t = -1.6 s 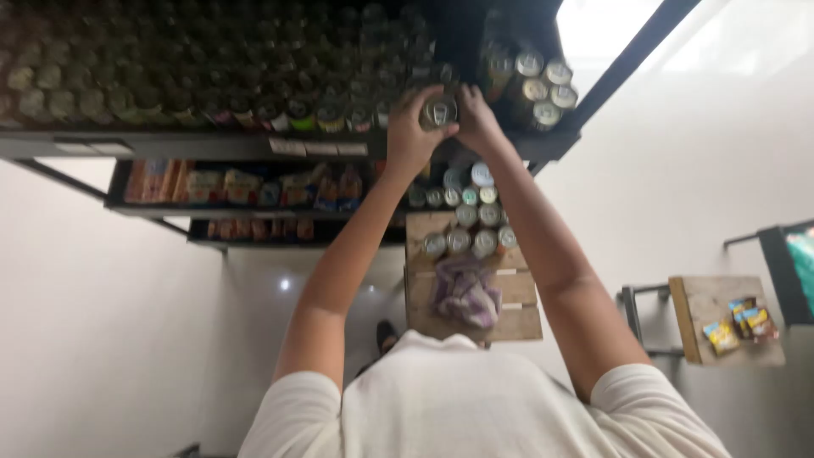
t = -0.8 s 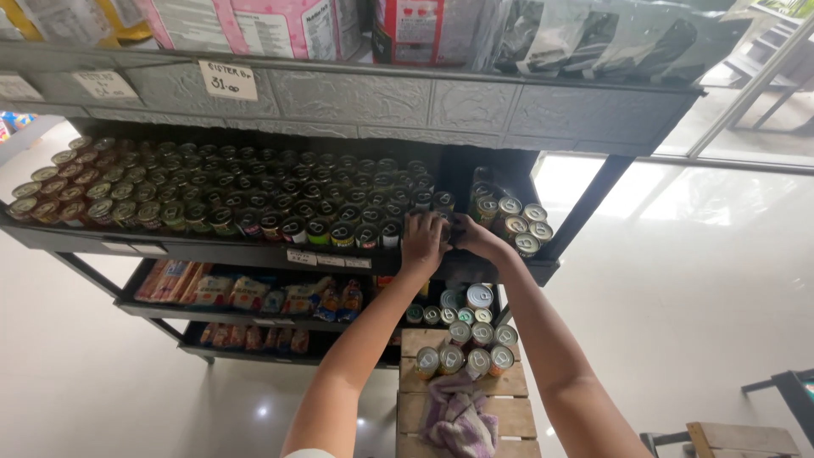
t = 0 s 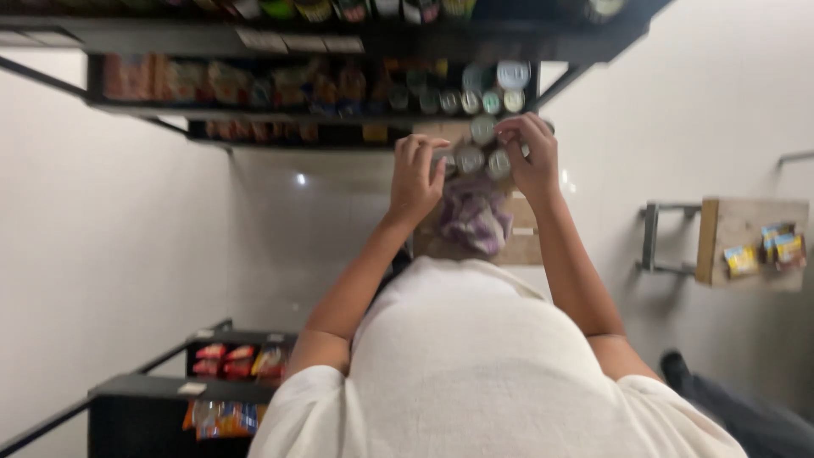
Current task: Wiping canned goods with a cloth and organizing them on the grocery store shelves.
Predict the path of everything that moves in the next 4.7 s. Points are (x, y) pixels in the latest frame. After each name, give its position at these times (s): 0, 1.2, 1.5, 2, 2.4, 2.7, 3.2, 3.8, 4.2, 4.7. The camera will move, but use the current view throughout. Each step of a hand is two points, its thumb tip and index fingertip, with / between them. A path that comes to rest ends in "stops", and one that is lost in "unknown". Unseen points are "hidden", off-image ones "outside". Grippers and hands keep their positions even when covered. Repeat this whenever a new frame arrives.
purple striped cloth: (474, 216) (502, 210) (493, 203) (535, 260) (560, 277) (624, 347) (664, 330) (538, 296) (494, 287) (490, 249)
green and yellow tuna can: (446, 163) (458, 220) (478, 234) (496, 260) (506, 279) (547, 310) (563, 327) (555, 260) (508, 259) (447, 267)
left hand: (445, 158)/(448, 149) (464, 239)/(468, 204) (496, 257)/(491, 222) (503, 287)/(504, 254) (524, 308)/(524, 277) (558, 340)/(593, 304) (612, 298)/(608, 320) (547, 249)/(555, 278) (504, 249)/(511, 274) (476, 242)/(491, 240)
right hand: (509, 138)/(492, 131) (507, 220)/(499, 192) (489, 209)/(501, 199) (529, 277)/(534, 246) (555, 272)/(554, 275) (642, 330)/(614, 325) (657, 319)/(644, 338) (501, 288)/(534, 280) (481, 274)/(500, 278) (499, 247)/(482, 253)

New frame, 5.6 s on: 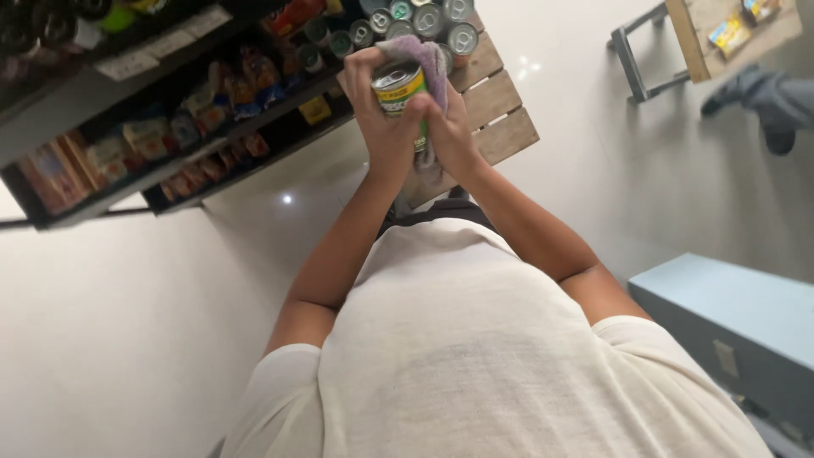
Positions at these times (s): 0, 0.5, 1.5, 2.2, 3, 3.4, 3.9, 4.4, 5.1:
purple striped cloth: (430, 70) (405, 127) (437, 136) (437, 136) (437, 136) (437, 136) (437, 136) (437, 136) (447, 121)
green and yellow tuna can: (401, 99) (353, 113) outside outside outside outside outside outside outside
left hand: (429, 99)/(391, 51) (315, 93)/(339, 95) outside outside outside outside outside outside (428, 129)/(416, 110)
right hand: (419, 97)/(408, 71) (401, 133)/(401, 127) outside outside outside outside outside outside (436, 145)/(422, 121)

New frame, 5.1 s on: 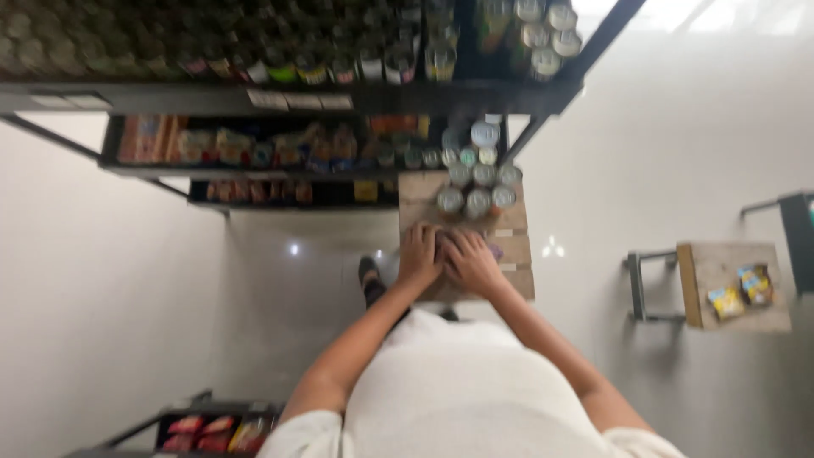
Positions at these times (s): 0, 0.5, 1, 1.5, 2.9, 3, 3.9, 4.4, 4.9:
purple striped cloth: (460, 249) (457, 260) (475, 242) (467, 235) (510, 244) (488, 242) (490, 245) (478, 215) (442, 190)
green and orange tuna can: (449, 201) (449, 201) (466, 267) (460, 272) (485, 240) (469, 217) (456, 246) (447, 254) (409, 204)
left hand: (444, 248)/(441, 229) (445, 231)/(424, 201) (476, 283)/(481, 255) (476, 268)/(476, 258) (461, 212)/(481, 220) (439, 212)/(468, 216) (455, 234)/(453, 226) (456, 249)/(442, 231) (425, 197)/(420, 190)
right hand: (445, 264)/(442, 239) (457, 272)/(456, 249) (474, 264)/(465, 243) (476, 220)/(474, 237) (505, 251)/(511, 235) (479, 267)/(484, 230) (486, 260)/(490, 220) (482, 200)/(471, 201) (426, 194)/(431, 189)

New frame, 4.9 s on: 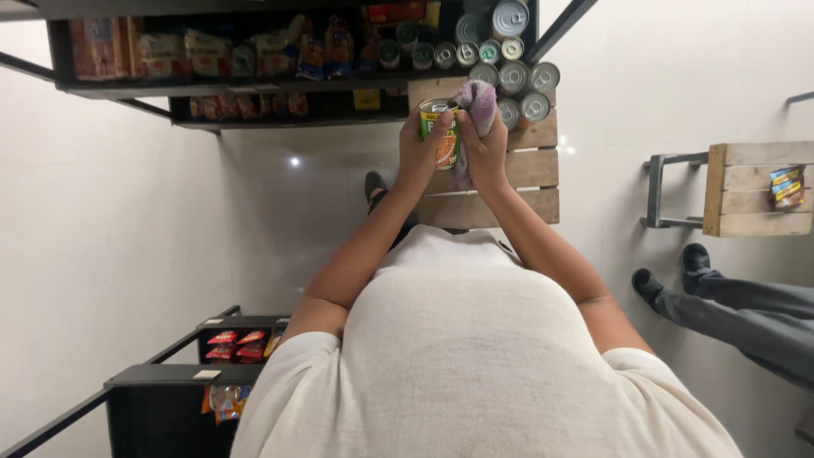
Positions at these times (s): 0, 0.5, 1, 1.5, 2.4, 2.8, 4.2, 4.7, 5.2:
purple striped cloth: (476, 109) (459, 147) stops
green and orange tuna can: (440, 132) (409, 97) outside outside outside outside outside outside outside
left hand: (454, 118)/(446, 108) (435, 97)/(406, 75) outside outside outside outside outside outside outside
right hand: (456, 115)/(461, 107) (427, 160)/(432, 120) outside outside outside outside outside outside outside

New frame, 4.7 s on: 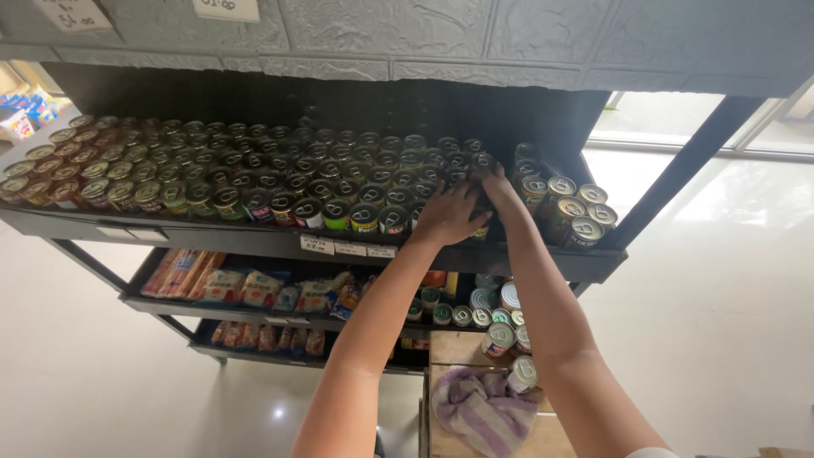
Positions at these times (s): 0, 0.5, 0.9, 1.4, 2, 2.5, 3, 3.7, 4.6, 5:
purple striped cloth: (483, 410) (483, 410) (467, 388) (492, 410) (535, 439) (596, 383) (593, 393) (592, 372) (523, 359) (538, 348)
blue 555 tuna can: (523, 374) (523, 374) (523, 374) (523, 374) (523, 374) (553, 410) (565, 405) (563, 400) (530, 388) (541, 384)
left hand: (487, 211)/(477, 187) (473, 247)/(475, 232) (467, 422)/(462, 392) (464, 434)/(473, 416) (523, 384)/(494, 347) (590, 419)/(561, 379) (605, 420)/(586, 390) (584, 383)/(572, 369) (505, 343)/(533, 340) (536, 349)/(551, 363)
right hand: (472, 168)/(486, 161) (497, 235)/(493, 207) (495, 390)/(482, 386) (477, 420)/(501, 396) (571, 437)/(553, 406) (657, 394)/(634, 367) (603, 352)/(607, 355) (598, 333)/(595, 338) (539, 367)/(550, 361) (557, 330)/(552, 339)

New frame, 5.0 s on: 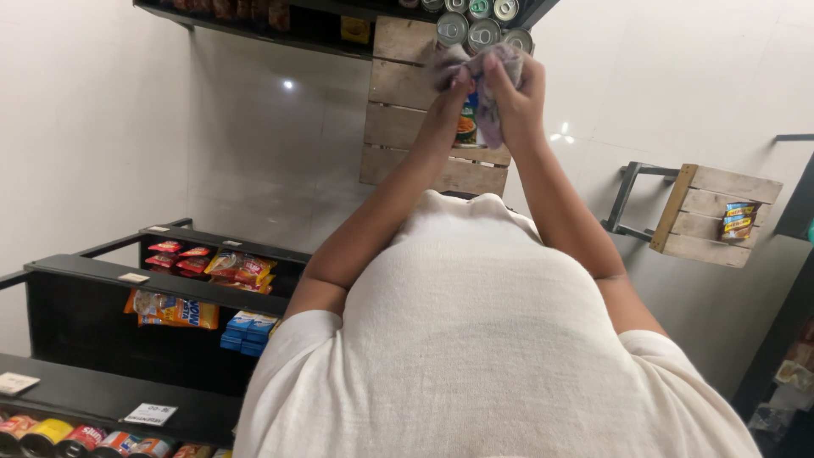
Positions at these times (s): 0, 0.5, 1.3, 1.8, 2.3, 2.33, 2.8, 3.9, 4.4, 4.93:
purple striped cloth: (481, 76) (495, 85) outside outside (494, 65) (493, 64) (497, 56) (517, 101) (420, 93) (437, 94)
blue 555 tuna can: (467, 117) (461, 63) outside outside outside outside outside hidden hidden hidden
blue and red 555 tuna can: (452, 31) (452, 31) (452, 31) (452, 31) (452, 31) (452, 31) (438, 63) (482, 135) (420, 124) (430, 135)
left hand: (462, 82)/(484, 96) (493, 86)/(469, 33) outside outside (469, 65)/(473, 17) (468, 61)/(471, 13) (457, 74)/(436, 37) (470, 90)/(495, 111) (414, 63)/(454, 77) (419, 91)/(441, 98)
right hand: (485, 65)/(481, 74) (505, 49)/(489, 39) outside outside (485, 54)/(505, 34) (484, 54)/(505, 34) (487, 58)/(508, 25) (509, 83)/(505, 98) (405, 130)/(406, 96) (430, 75)/(437, 77)

